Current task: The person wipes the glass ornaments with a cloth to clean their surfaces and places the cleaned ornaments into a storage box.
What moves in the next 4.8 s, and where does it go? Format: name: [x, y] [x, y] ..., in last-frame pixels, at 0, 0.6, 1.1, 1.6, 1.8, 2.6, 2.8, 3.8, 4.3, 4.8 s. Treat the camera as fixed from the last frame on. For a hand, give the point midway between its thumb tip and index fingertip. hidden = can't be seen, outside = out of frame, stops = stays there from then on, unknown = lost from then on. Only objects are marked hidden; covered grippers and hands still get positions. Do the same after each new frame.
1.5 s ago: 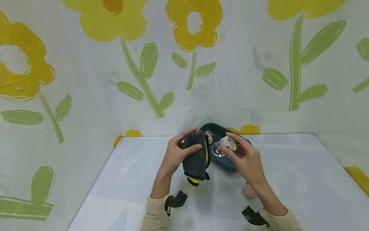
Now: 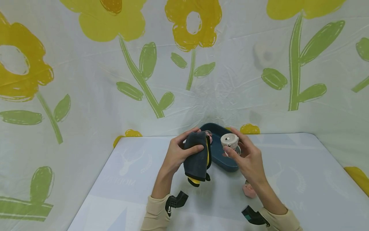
snow globe with white base: [231, 144] [230, 143] [230, 143] [229, 141] [229, 140] [220, 144] [217, 148] stops
right hand: [228, 140] [227, 142] [229, 142] [227, 144] [227, 144] [222, 146] [219, 149] [214, 156] [216, 150] [218, 149]

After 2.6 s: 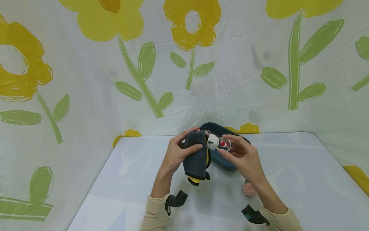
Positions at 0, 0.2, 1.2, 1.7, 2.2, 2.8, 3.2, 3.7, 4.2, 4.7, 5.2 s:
snow globe with white base: [220, 143] [216, 147] [214, 149] [215, 148] [217, 149] [215, 149] [216, 150] [216, 150] [215, 149] [215, 149] [218, 147]
left hand: [198, 137] [198, 138] [200, 138] [202, 139] [204, 141] [202, 139] [202, 140] [203, 141] [203, 141] [203, 140] [206, 141]
right hand: [221, 145] [218, 148] [213, 155] [215, 149] [217, 148] [215, 155] [215, 153] [217, 149] [215, 151] [214, 153] [218, 147]

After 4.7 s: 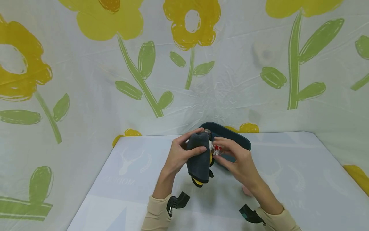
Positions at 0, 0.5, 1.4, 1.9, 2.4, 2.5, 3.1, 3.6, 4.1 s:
right hand: [214, 152] [218, 146] [217, 146] [216, 151] [216, 147] [217, 147] [217, 145] [215, 151] [215, 150]

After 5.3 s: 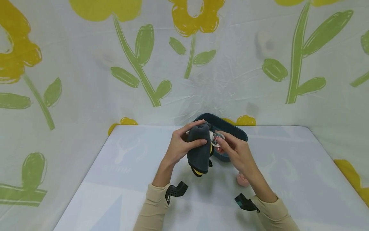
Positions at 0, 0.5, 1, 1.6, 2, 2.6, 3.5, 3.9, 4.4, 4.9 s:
dark gray and yellow cloth: [199, 149] [198, 148] [198, 149] [197, 148] [190, 144] stops
snow globe with white base: [217, 139] [215, 138] [215, 139] [217, 137] [219, 135] [222, 134] [216, 129] stops
left hand: [203, 132] [201, 131] [202, 131] [199, 129] [191, 126] stops
right hand: [216, 137] [213, 141] [212, 143] [218, 138] [221, 137] [221, 134] [214, 127] stops

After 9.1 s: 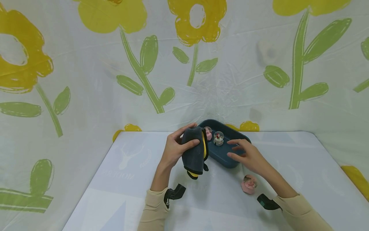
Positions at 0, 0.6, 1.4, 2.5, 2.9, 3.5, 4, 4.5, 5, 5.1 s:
snow globe with pink base: [249, 184] [249, 184] [249, 184] [249, 184] [248, 183] [244, 172] [240, 158] [236, 151] [237, 143] [237, 142]
right hand: [227, 149] [239, 164] [247, 182] [246, 185] [245, 183] [240, 173] [236, 158] [236, 151] [236, 143] [236, 141]

